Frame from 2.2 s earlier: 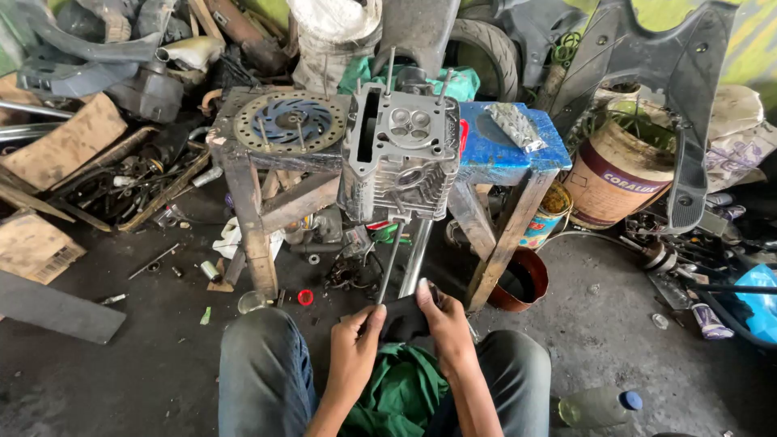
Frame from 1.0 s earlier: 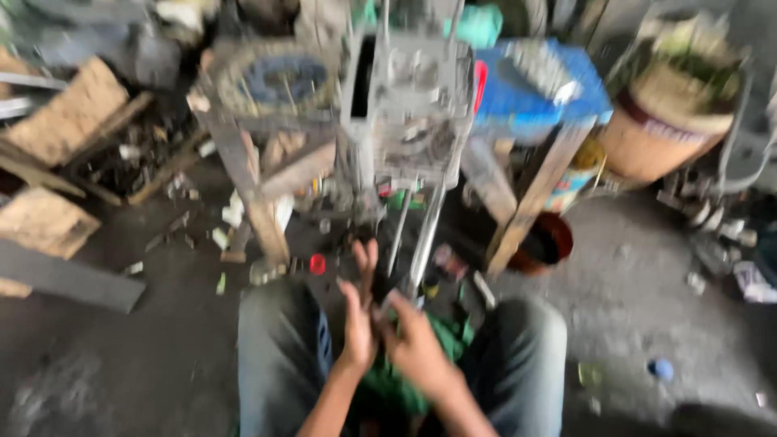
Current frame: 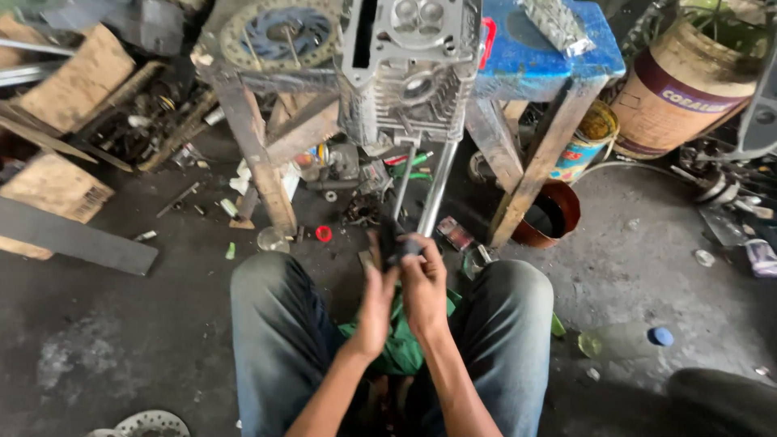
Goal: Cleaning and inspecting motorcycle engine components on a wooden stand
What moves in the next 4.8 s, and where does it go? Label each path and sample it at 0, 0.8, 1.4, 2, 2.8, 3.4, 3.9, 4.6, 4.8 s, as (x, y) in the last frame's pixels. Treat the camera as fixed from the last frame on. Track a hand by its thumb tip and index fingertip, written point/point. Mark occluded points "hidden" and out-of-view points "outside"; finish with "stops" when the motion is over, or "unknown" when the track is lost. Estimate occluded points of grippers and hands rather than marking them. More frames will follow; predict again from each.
small black rag: (395, 246) (402, 268) (389, 264) (413, 276) (382, 281) (401, 272) (390, 279) (383, 273) (391, 269)
left hand: (374, 268)/(379, 233) (367, 293)/(420, 281) (354, 282)/(404, 260) (411, 326)/(423, 286) (344, 305)/(363, 264) (394, 292)/(391, 273) (373, 283)/(369, 286) (358, 266)/(357, 268) (306, 274)/(316, 234)
right hand: (403, 264)/(402, 241) (411, 273)/(415, 261) (406, 274)/(398, 262) (433, 262)/(442, 252) (378, 288)/(374, 286) (414, 281)/(397, 276) (409, 278)/(399, 279) (403, 285)/(405, 271) (410, 291)/(405, 275)

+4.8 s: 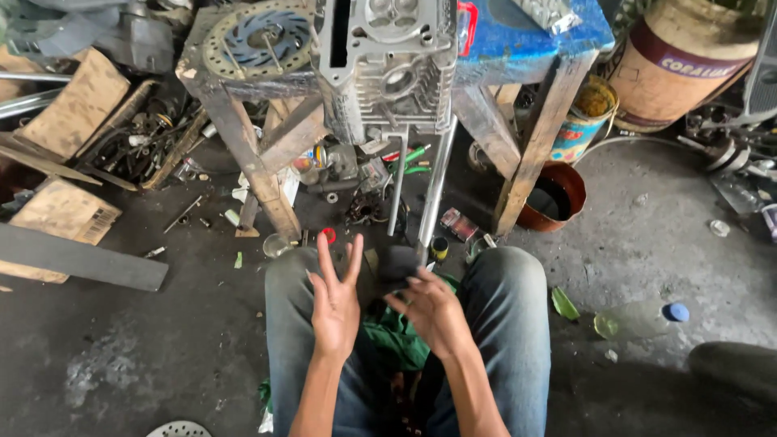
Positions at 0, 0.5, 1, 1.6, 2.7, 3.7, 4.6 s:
small black rag: (398, 265) (374, 275) (415, 271) (421, 260) (383, 275) (397, 272) (377, 284)
left hand: (314, 274)/(321, 234) (350, 287)/(348, 250) (422, 330)/(408, 272) (408, 315)/(394, 277) (353, 288)/(367, 255) (314, 279)/(340, 243) (326, 287)/(346, 249)
right hand: (418, 286)/(413, 269) (375, 292)/(381, 275) (419, 273)/(406, 267) (420, 274)/(410, 275) (385, 291)/(379, 302) (418, 277)/(399, 283) (370, 300)/(375, 267)

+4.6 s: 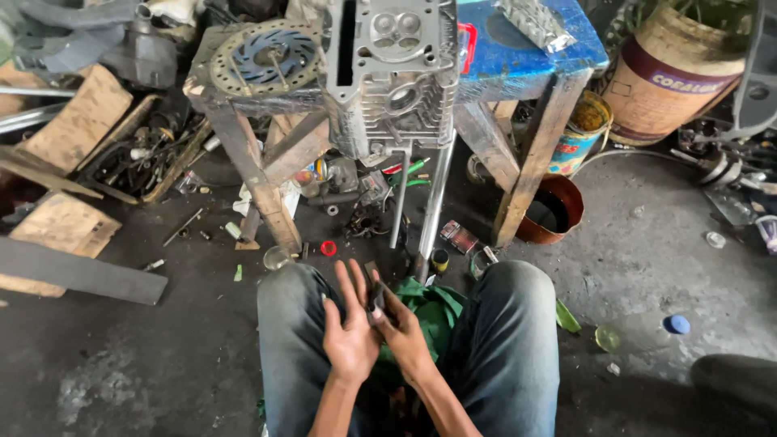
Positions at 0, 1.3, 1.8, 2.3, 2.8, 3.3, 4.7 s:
small black rag: (378, 297) (385, 297) (411, 283) (377, 306) (393, 292) (388, 295) (399, 297)
left hand: (327, 301)/(347, 263) (323, 292)/(352, 260) (303, 293)/(327, 257) (306, 301)/(312, 258) (382, 311)/(357, 271) (387, 304)/(378, 291) (358, 315)/(369, 269)
right hand: (370, 313)/(375, 280) (380, 298)/(381, 293) (428, 278)/(407, 297) (387, 308)/(375, 309) (396, 296)/(389, 270) (405, 291)/(395, 269) (394, 312)/(387, 295)

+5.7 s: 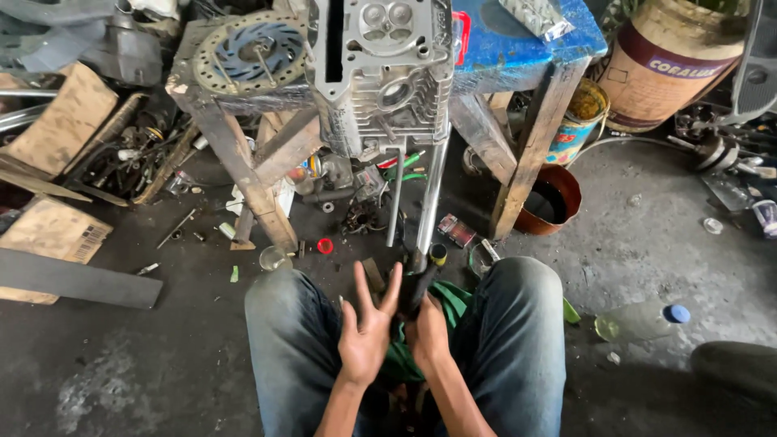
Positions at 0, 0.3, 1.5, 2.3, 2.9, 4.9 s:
small black rag: (414, 289) (386, 301) (417, 283) (414, 290) (400, 295) (391, 296)
left hand: (350, 302)/(370, 262) (387, 318)/(369, 276) (406, 329)/(396, 284) (325, 307)/(346, 278) (301, 313)/(302, 265) (334, 323)/(343, 271)
right hand: (417, 291)/(401, 287) (385, 305)/(377, 281) (419, 285)/(405, 292) (430, 279)/(415, 271) (390, 299)/(374, 297) (386, 309)/(373, 309)

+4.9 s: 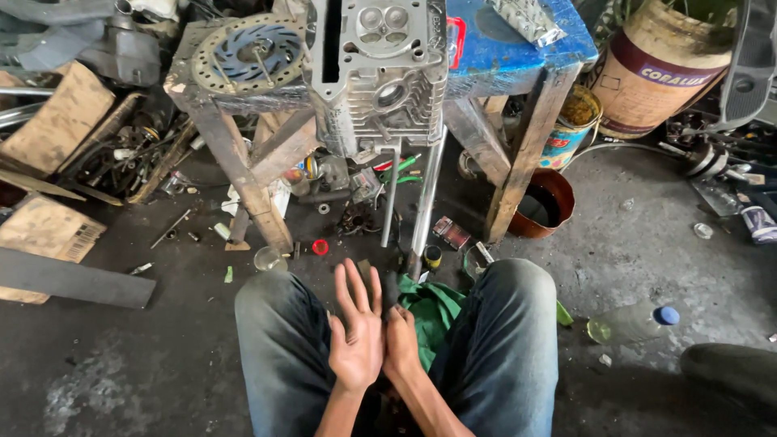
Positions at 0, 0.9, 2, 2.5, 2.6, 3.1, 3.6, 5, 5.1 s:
small black rag: (391, 293) (389, 293) (354, 301) (367, 309) (365, 310) (340, 323) (345, 328) (368, 288) (383, 291)
left hand: (333, 317)/(343, 266) (322, 304)/(335, 262) (300, 278)/(319, 234) (262, 271)/(293, 229) (261, 272)/(293, 229) (268, 284)/(291, 244) (276, 282)/(305, 244) stops
right hand: (386, 305)/(372, 305) (385, 314)/(387, 289) (359, 316)/(356, 293) (369, 319)/(374, 317) (367, 317)/(372, 310) (345, 332)/(340, 313) (344, 335)/(340, 323) (373, 299)/(367, 283) (370, 297)/(370, 284)

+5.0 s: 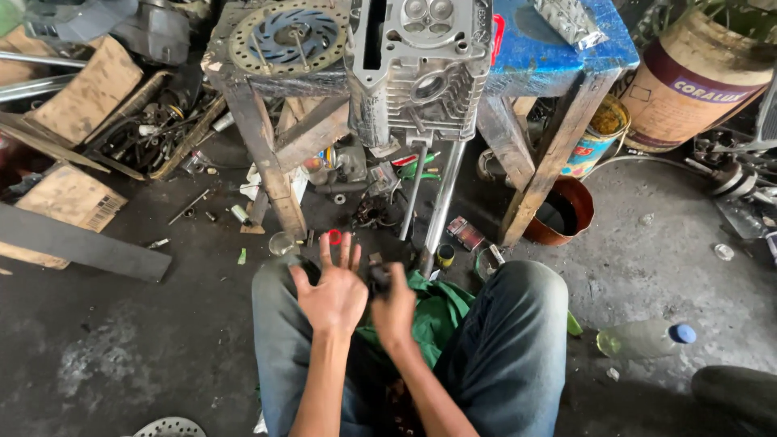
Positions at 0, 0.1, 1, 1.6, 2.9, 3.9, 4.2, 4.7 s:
small black rag: (379, 280) (395, 285) (347, 320) (359, 323) (395, 290) (397, 299) (385, 298) (405, 296)
left hand: (291, 265)/(322, 232) (287, 263)/(319, 228) (302, 258)/(341, 225) (362, 305)/(376, 286) (394, 298)/(397, 247) (391, 307)/(390, 264) (392, 311)/(397, 267) (380, 281)/(385, 289)
right hand: (383, 292)/(378, 275) (381, 289)/(382, 277) (350, 334)/(355, 317) (374, 321)/(362, 310) (405, 292)/(438, 276) (395, 309)/(398, 304) (392, 305)/(386, 311) (415, 283)/(406, 286)

